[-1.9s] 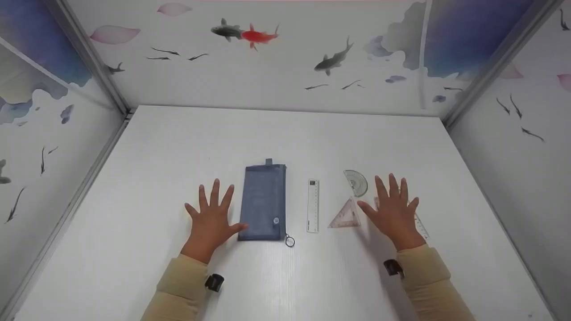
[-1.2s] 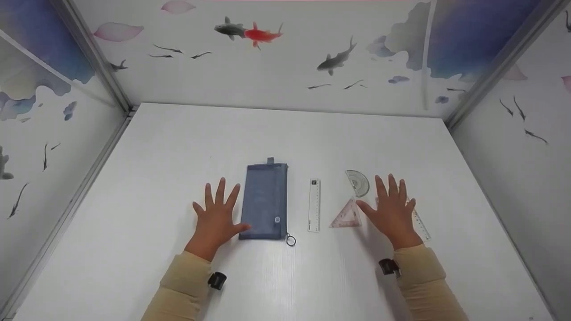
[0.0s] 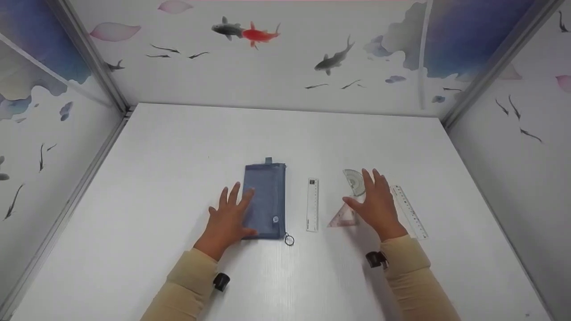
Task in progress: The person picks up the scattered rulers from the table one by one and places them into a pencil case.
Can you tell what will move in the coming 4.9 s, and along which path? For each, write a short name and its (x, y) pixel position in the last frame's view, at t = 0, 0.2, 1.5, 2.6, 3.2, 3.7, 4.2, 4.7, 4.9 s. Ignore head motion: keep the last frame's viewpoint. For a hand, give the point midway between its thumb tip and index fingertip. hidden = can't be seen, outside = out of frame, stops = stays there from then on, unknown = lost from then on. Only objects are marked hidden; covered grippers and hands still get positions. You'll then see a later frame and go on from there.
left hand: (261, 212) (264, 212) (284, 222) (286, 226) (284, 227) stops
right hand: (358, 185) (354, 184) (337, 186) (323, 195) (321, 200) (318, 204) (319, 204) (323, 206) (325, 206)

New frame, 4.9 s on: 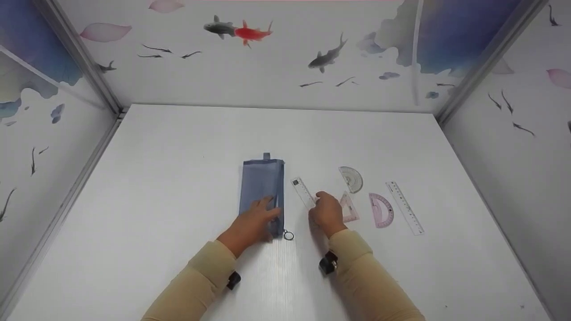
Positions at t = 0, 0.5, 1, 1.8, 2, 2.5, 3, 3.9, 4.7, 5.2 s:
clear straight ruler with black label: (309, 200) (308, 201) (308, 198) (296, 195) (293, 194) (286, 193) (281, 192) hidden hidden hidden
right hand: (321, 203) (317, 205) (316, 203) (302, 199) (299, 198) (292, 195) (287, 194) (282, 193) (283, 191) (288, 187)

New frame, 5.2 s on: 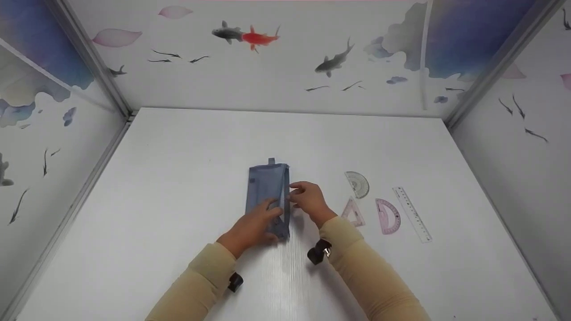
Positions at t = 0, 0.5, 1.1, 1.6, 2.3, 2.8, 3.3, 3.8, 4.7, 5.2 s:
right hand: (293, 192) (299, 190) (320, 188) (339, 189) (354, 194) (356, 198) (354, 206) stops

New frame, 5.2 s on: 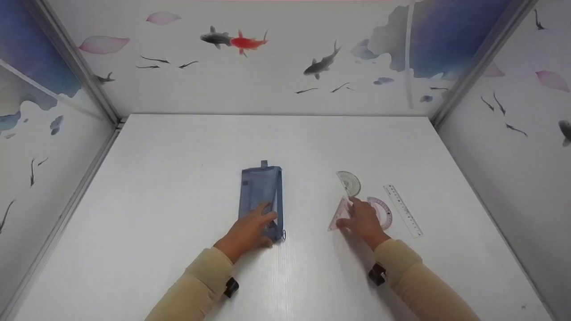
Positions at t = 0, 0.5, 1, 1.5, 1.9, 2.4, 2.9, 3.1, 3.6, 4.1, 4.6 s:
pink triangle ruler: (341, 216) (341, 215) (341, 214) (341, 215) (340, 215) (339, 216) (337, 218) (338, 218) (337, 217) (333, 216) (328, 212)
right hand: (347, 209) (347, 209) (345, 212) (346, 211) (346, 210) (345, 210) (347, 209) (346, 209) (343, 206) (341, 204) (338, 200)

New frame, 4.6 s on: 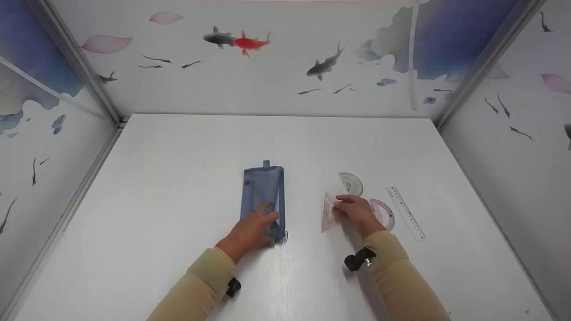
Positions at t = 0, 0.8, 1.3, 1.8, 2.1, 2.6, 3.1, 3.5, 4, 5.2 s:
pink triangle ruler: (330, 214) (321, 208) (316, 204) (309, 201) (303, 201) (296, 198) (290, 198) (284, 199) (281, 198) hidden
right hand: (340, 202) (332, 196) (328, 194) (321, 191) (317, 190) (307, 188) (300, 190) (294, 190) (291, 192) (284, 194)

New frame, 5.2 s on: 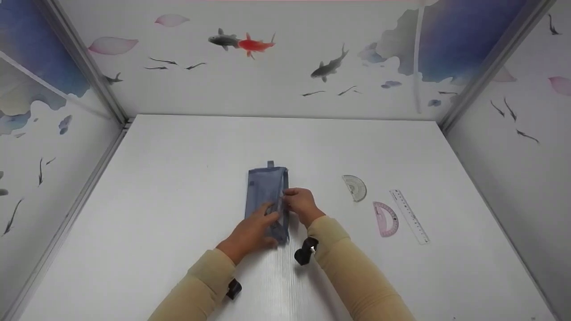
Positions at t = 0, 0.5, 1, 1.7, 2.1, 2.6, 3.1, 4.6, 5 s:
right hand: (287, 196) (287, 196) (287, 195) (292, 195) (299, 195) (306, 197) (313, 196) (343, 199) (352, 200)

